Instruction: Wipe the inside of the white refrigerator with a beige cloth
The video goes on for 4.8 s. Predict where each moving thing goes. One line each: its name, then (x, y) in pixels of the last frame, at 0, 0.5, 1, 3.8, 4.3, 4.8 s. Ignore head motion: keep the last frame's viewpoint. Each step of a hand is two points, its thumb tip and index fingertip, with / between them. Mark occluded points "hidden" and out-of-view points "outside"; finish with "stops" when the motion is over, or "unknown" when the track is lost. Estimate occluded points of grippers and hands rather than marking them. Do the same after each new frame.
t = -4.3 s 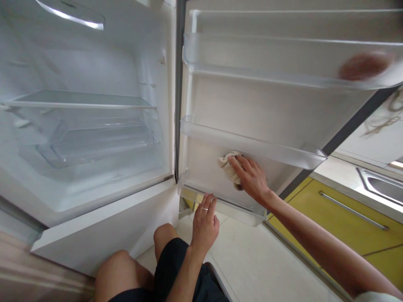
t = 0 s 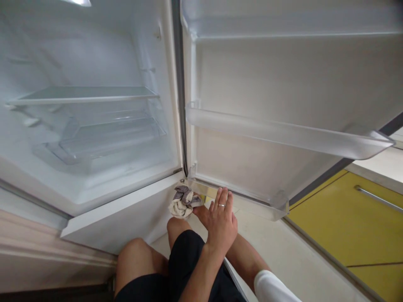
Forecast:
beige cloth: (184, 202) (180, 205) (175, 209) (275, 240) (284, 202) (313, 178)
left hand: (230, 215)/(236, 193) (189, 237)/(195, 223) (186, 229)/(156, 207) (266, 218)/(282, 226) (289, 201)/(284, 194) (306, 191)/(304, 166)

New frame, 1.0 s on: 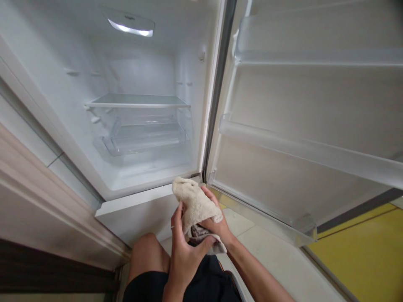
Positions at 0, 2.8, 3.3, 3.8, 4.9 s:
beige cloth: (197, 210) (299, 268) (316, 224) (352, 206) (236, 155)
white refrigerator door: (302, 109) hidden hidden hidden (305, 119)
left hand: (206, 231)/(180, 205) (289, 240)/(308, 254) (323, 224)/(316, 216) (342, 219)/(341, 191) (236, 167)/(229, 148)

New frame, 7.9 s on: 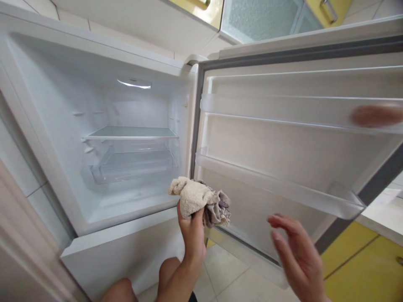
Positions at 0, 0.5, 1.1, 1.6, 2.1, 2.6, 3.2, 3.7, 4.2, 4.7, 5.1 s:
beige cloth: (201, 200) (207, 213) (205, 182) (298, 227) outside (277, 197) (184, 158) (193, 154) (219, 154) (246, 163) (292, 178)
white refrigerator door: (280, 158) (280, 158) (274, 158) (268, 159) (258, 158) (262, 159) (267, 165) (268, 164) (268, 163) (269, 160) (266, 156)
left hand: (203, 201)/(189, 192) (207, 224)/(199, 203) (232, 241)/(230, 238) (234, 237)/(228, 239) stops
right hand: (261, 233)/(260, 214) (206, 235)/(208, 187) (207, 177)/(207, 180) (300, 222)/(308, 216) outside (282, 217)/(264, 196) (170, 164)/(167, 156) (177, 156)/(176, 150) (219, 155)/(220, 156) (249, 167)/(249, 167) (300, 181)/(295, 181)

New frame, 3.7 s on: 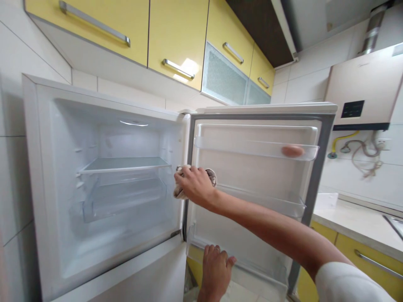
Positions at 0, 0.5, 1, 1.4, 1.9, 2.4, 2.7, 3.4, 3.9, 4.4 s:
beige cloth: (193, 180) (211, 178) (232, 183) (263, 190) (300, 190) (325, 227) (317, 193) (217, 170) (210, 175) (254, 179)
right hand: (182, 182)/(178, 177) (212, 179)/(212, 179) (235, 186)/(234, 186) (268, 192)/(265, 192) (322, 200)/(303, 180) (324, 231)/(325, 215) (328, 205)/(325, 187) (214, 165)/(210, 161) (215, 174)/(212, 170) (265, 185)/(261, 167)

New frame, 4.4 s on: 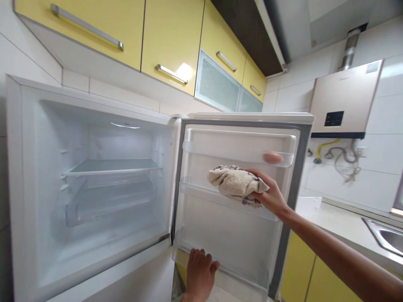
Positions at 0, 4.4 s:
beige cloth: (237, 184) (226, 167)
left hand: (213, 260)/(211, 263) (211, 148)/(214, 148)
right hand: (247, 190)/(244, 173) (312, 149)/(300, 161)

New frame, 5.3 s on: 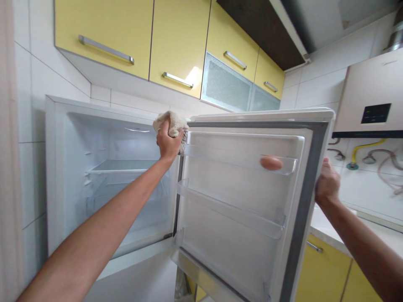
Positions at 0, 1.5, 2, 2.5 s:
beige cloth: (173, 128) (206, 146) (191, 128) (227, 127)
left hand: (184, 131)/(175, 118) (210, 148)/(211, 147) (187, 116)/(183, 112) (248, 125)/(252, 115)

